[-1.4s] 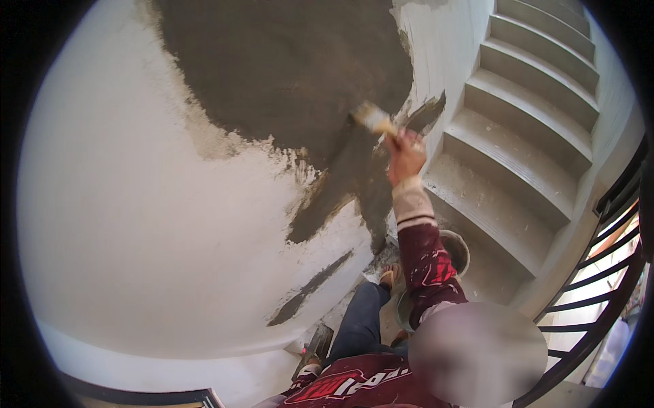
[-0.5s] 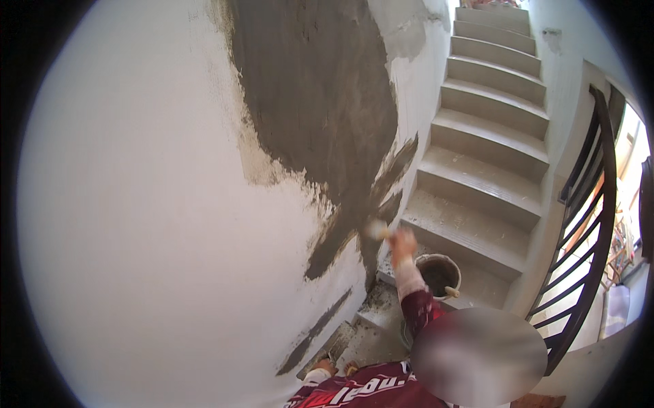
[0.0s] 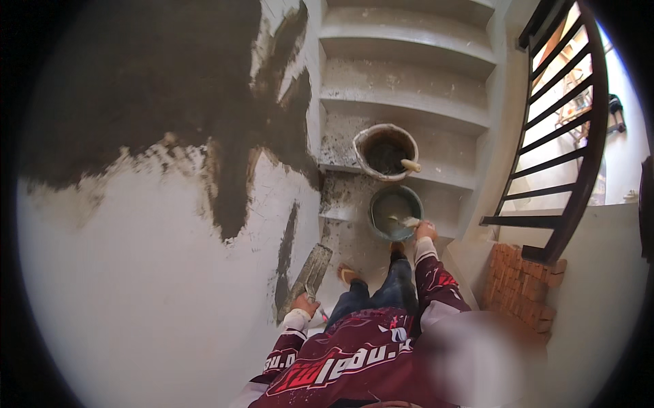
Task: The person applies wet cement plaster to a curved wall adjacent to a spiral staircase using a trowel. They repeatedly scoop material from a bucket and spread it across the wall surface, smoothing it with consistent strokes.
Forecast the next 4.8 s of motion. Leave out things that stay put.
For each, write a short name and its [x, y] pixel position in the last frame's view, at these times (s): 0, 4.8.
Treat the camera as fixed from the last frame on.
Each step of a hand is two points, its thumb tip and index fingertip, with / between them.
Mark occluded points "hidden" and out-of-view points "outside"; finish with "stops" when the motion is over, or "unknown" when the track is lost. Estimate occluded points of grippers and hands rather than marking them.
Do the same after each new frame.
rectangular plastering trowel: [309, 279] [310, 31]
right hand: [418, 220]/[421, 220] [312, 32]/[313, 35]

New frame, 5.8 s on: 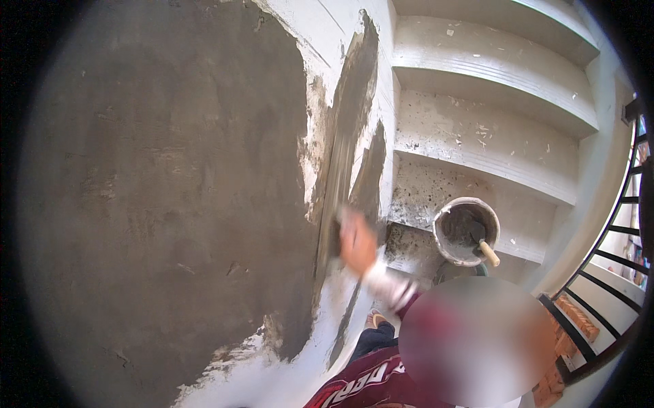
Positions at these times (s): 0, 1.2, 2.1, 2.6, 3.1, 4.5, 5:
rectangular plastering trowel: [330, 216] [355, 72] [349, 179] [343, 167] [369, 89] [379, 91] [354, 169]
right hand: [348, 220]/[345, 205] [371, 77]/[371, 73] [364, 183]/[365, 171] [360, 165]/[358, 150] [387, 77]/[385, 72] [390, 83]/[387, 83] [371, 173]/[368, 164]

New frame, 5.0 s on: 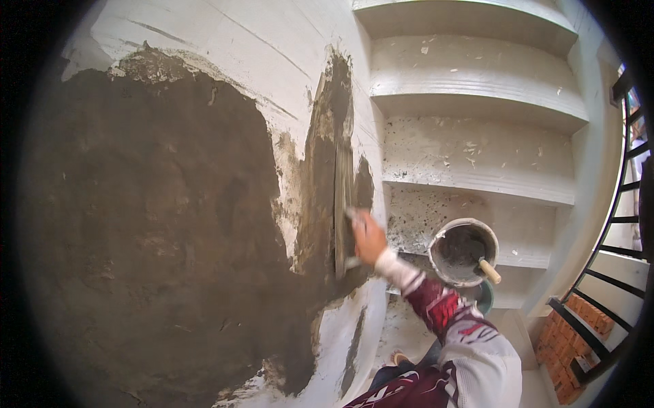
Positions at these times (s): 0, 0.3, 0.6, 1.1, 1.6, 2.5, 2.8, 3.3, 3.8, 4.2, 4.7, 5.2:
rectangular plastering trowel: [343, 209] [354, 101] [350, 178] [449, 296] [454, 267] [453, 300] [417, 252] [366, 196] [340, 243] [348, 197] [346, 152] [337, 248]
right hand: [360, 212]/[356, 202] [367, 100]/[371, 98] [360, 183]/[363, 171] [455, 309]/[459, 303] [461, 259]/[460, 260] [450, 324]/[450, 312] [425, 262]/[422, 250] [378, 200]/[374, 194] [354, 244]/[354, 230] [359, 201]/[360, 193] [358, 144]/[361, 145] [349, 246]/[348, 234]

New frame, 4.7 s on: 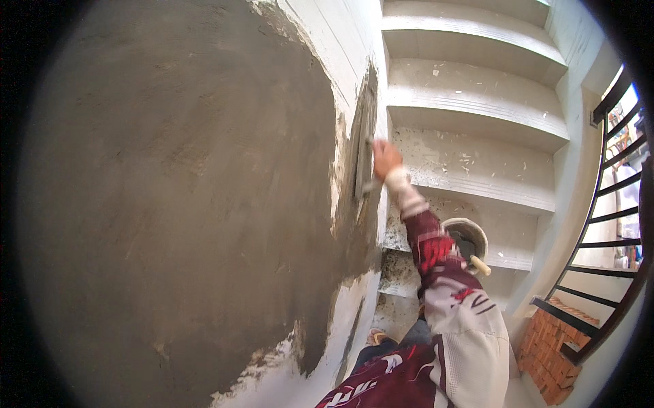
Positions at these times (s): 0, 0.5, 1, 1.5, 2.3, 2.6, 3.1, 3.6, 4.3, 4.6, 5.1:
rectangular plastering trowel: [364, 148] [354, 228] [363, 171] [380, 106] [350, 238] [377, 93] [345, 230] [345, 253] [338, 251] [334, 256] [352, 234]
right hand: [377, 142]/[376, 144] [367, 225]/[364, 217] [373, 172]/[371, 170] [384, 110]/[384, 117] [362, 237]/[356, 228] [382, 92]/[381, 97] [357, 237]/[353, 227] [357, 254]/[352, 242] [353, 249]/[348, 240] [350, 254]/[347, 246] [356, 249]/[353, 244]

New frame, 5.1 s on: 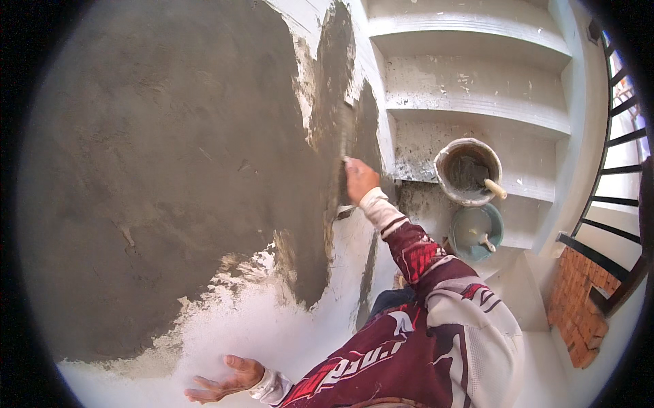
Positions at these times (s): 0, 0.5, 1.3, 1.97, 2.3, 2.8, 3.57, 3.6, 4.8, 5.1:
rectangular plastering trowel: [342, 160] [315, 222] [356, 216] [336, 212] [336, 211] [319, 218] [330, 234] [341, 229] [336, 210] [331, 76]
left hand: [225, 359]/[195, 380] [223, 361]/[194, 380] [226, 361]/[193, 377] [229, 365]/[197, 382] [230, 366]/[198, 381] [231, 366]/[197, 380] [229, 369]/[198, 381] [230, 367]/[198, 380] [230, 349]/[195, 367] [232, 348]/[197, 366]
right hand: [348, 175]/[346, 171] [332, 221]/[327, 211] [358, 217]/[355, 218] [340, 217]/[337, 207] [337, 220]/[336, 212] [332, 225]/[329, 215] [339, 235]/[337, 228] [345, 226]/[343, 221] [344, 214]/[342, 206] [337, 84]/[338, 85]

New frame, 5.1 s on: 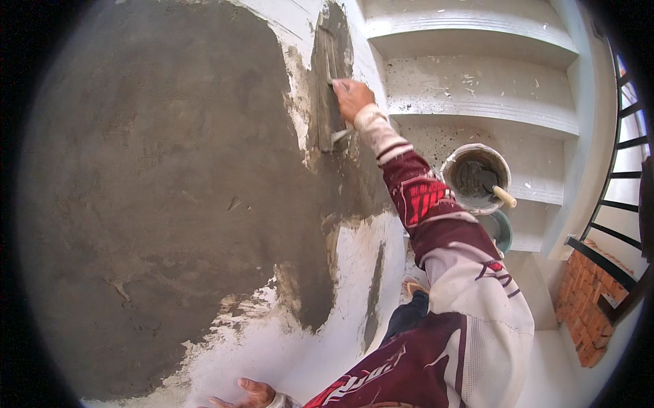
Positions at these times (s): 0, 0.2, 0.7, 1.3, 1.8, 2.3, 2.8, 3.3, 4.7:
rectangular plastering trowel: [326, 88] [318, 188] [333, 47] [344, 111] [372, 195] [368, 130] [365, 153] [367, 153] [466, 197]
right hand: [334, 97]/[334, 97] [332, 189]/[329, 176] [335, 44]/[342, 44] [353, 110]/[356, 110] [373, 196]/[374, 194] [368, 138]/[369, 139] [370, 150]/[370, 149] [372, 155]/[371, 156] [473, 194]/[473, 194]

